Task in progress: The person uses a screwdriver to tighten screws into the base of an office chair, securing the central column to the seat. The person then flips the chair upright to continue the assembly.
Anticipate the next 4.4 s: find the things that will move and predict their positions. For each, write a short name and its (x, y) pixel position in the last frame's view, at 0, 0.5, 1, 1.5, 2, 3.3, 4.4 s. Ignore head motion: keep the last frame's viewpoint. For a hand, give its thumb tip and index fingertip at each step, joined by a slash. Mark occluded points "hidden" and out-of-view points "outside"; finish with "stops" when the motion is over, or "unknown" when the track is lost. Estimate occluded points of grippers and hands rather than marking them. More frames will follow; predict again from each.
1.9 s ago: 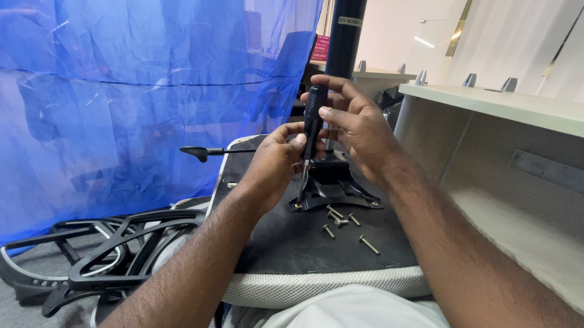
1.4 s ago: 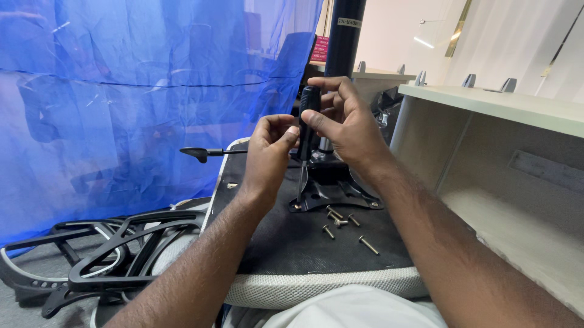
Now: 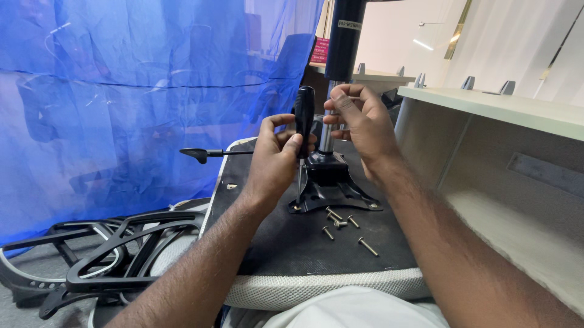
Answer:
left hand: (296, 136)/(293, 120) (298, 135)/(305, 126) (298, 132)/(302, 124) (304, 137)/(292, 113) (316, 144)/(293, 114) (302, 137)/(313, 129) (317, 142)/(298, 119)
right hand: (338, 91)/(333, 96) (330, 104)/(322, 84) (316, 117)/(312, 84) (301, 118)/(318, 86) (295, 121)/(322, 86) (326, 114)/(314, 86) (297, 118)/(323, 92)

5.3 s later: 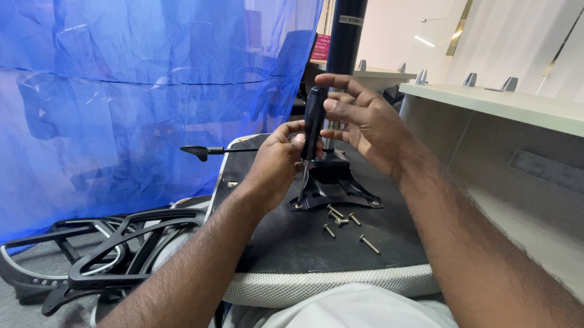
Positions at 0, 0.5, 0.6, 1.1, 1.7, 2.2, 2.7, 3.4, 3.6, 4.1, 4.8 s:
left hand: (302, 133)/(314, 126) (298, 130)/(304, 124) (297, 129)/(301, 122) (321, 141)/(302, 115) (310, 136)/(302, 121) (310, 135)/(320, 138) (312, 136)/(322, 136) (326, 144)/(312, 125) (327, 144)/(312, 123) (326, 143)/(316, 123) (320, 140)/(316, 135)
right hand: (328, 101)/(317, 81) (314, 113)/(316, 87) (311, 112)/(317, 87) (301, 112)/(330, 88) (343, 83)/(340, 88) (325, 110)/(316, 83) (322, 115)/(313, 86) (315, 116)/(315, 87) (312, 115)/(320, 86) (312, 113)/(329, 88) (318, 107)/(325, 87)

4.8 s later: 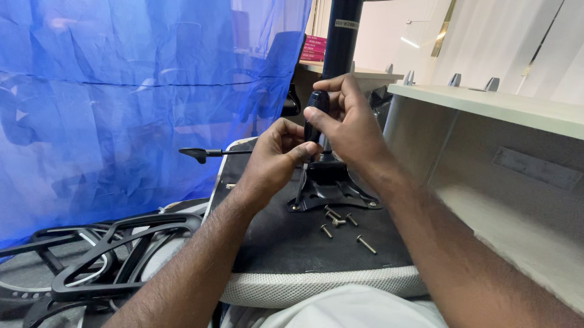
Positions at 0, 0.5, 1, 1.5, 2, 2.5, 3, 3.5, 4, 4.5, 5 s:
black-handled screwdriver: (310, 141) (307, 142) (308, 143) (354, 125) (401, 155) (382, 140) (342, 133) (349, 130) (355, 130) (354, 128) (347, 127)
office chair seat with central column: (327, 209) (327, 209) (327, 209) (327, 209) (327, 209) (326, 209) (321, 203) (329, 194) (329, 188) (323, 189) (322, 189)
silver screw: (295, 208) (294, 207) (292, 207) (277, 174) stops
left hand: (311, 142)/(307, 136) (309, 141)/(304, 136) (305, 136)/(310, 137) (320, 158)/(319, 158) (322, 207)/(335, 200) (301, 250)/(288, 231) (278, 224)/(270, 227) (243, 186)/(245, 185) (221, 171)/(203, 163) (311, 226)/(296, 246) (266, 211)/(271, 219)
right hand: (308, 108)/(315, 88) (307, 116)/(304, 88) (306, 116)/(319, 93) (373, 87)/(390, 64) (415, 119)/(425, 104) (354, 122)/(356, 120) (328, 106)/(314, 108) (333, 102)/(330, 107) (337, 108)/(339, 109) (336, 107)/(332, 104) (328, 105)/(329, 105)

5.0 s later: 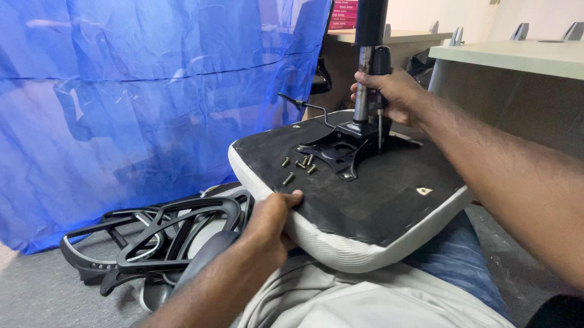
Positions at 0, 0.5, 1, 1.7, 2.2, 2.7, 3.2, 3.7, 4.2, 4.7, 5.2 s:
black-handled screwdriver: (381, 98) (383, 106) (405, 105) (447, 126) (443, 136) (424, 140) (408, 156) (402, 172) (452, 133) (440, 129) (455, 127)
office chair seat with central column: (356, 169) (367, 174) (370, 172) (372, 172) (364, 173) (372, 169) (382, 181) (379, 186) (379, 195) stops
left hand: (297, 194)/(304, 202) (255, 165)/(252, 174) (254, 158)/(246, 167) (263, 204)/(247, 214) (249, 171)/(250, 175) (255, 143)/(251, 140) (266, 123)/(267, 128) (271, 124)/(271, 129) (321, 114)/(318, 109) (344, 135)/(336, 129) (339, 102)/(338, 99)
right hand: (358, 76)/(359, 76) (361, 82)/(364, 85) (380, 80)/(377, 82) (420, 95)/(402, 100) (420, 102)/(409, 102) (416, 103)/(411, 102) (415, 113)/(414, 116) (402, 130)/(397, 125) (450, 82)/(451, 95) (438, 79)/(442, 91) (452, 81)/(458, 90)

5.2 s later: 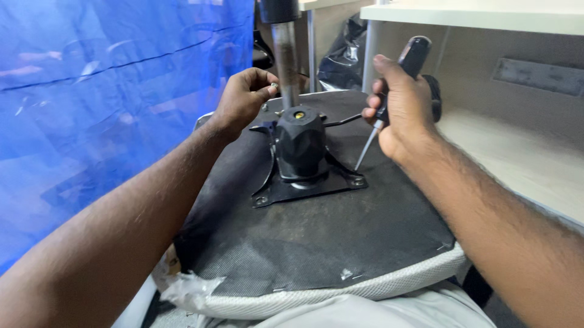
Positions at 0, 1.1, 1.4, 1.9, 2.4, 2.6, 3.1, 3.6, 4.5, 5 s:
black-handled screwdriver: (385, 109) (381, 120) (381, 121) (350, 120) (324, 123) (336, 122) (373, 128) (386, 125) (447, 95) (463, 80)
silver screw: (274, 87) (279, 102) (270, 130) (256, 175) stops
silver screw: hidden hidden hidden hidden hidden hidden (258, 106) hidden hidden (385, 169)
left hand: (276, 87)/(276, 84) (284, 103)/(281, 98) (267, 141)/(264, 147) (227, 109)/(231, 104) (215, 122)/(219, 122) (227, 129)/(223, 127) (260, 109)/(263, 103) (248, 134)/(256, 133) (399, 134)/(394, 132) (385, 168)/(388, 159)
right hand: (378, 62)/(386, 72) (400, 70)/(378, 84) (399, 72)/(380, 87) (360, 70)/(346, 84) (325, 75)/(314, 89) (341, 74)/(327, 88) (377, 85)/(368, 88) (392, 83)/(387, 86) (468, 60)/(470, 60) (491, 39)/(495, 38)

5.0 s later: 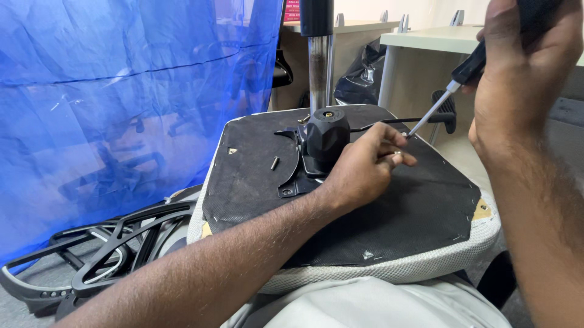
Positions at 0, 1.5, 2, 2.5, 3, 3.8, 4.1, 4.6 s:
black-handled screwdriver: (474, 64) (417, 99) (406, 100) (398, 96) (397, 109) (400, 100) (407, 96) (409, 96)
silver screw: (398, 157) (379, 168) (377, 168) (377, 167) hidden hidden (379, 169) (378, 169)
left hand: (397, 155)/(401, 146) (377, 171)/(380, 160) (374, 171)/(377, 160) (370, 175)/(374, 158) (372, 175)/(378, 147) (373, 175)/(377, 159) (375, 171)/(378, 147) (374, 173)/(379, 148)
right hand: (502, 21)/(506, 20) (420, 50)/(430, 55) (401, 63)/(433, 39) (403, 58)/(418, 4) (384, 87)/(399, 39) (403, 67)/(425, 13) (409, 61)/(437, 5) (414, 61)/(440, 10)

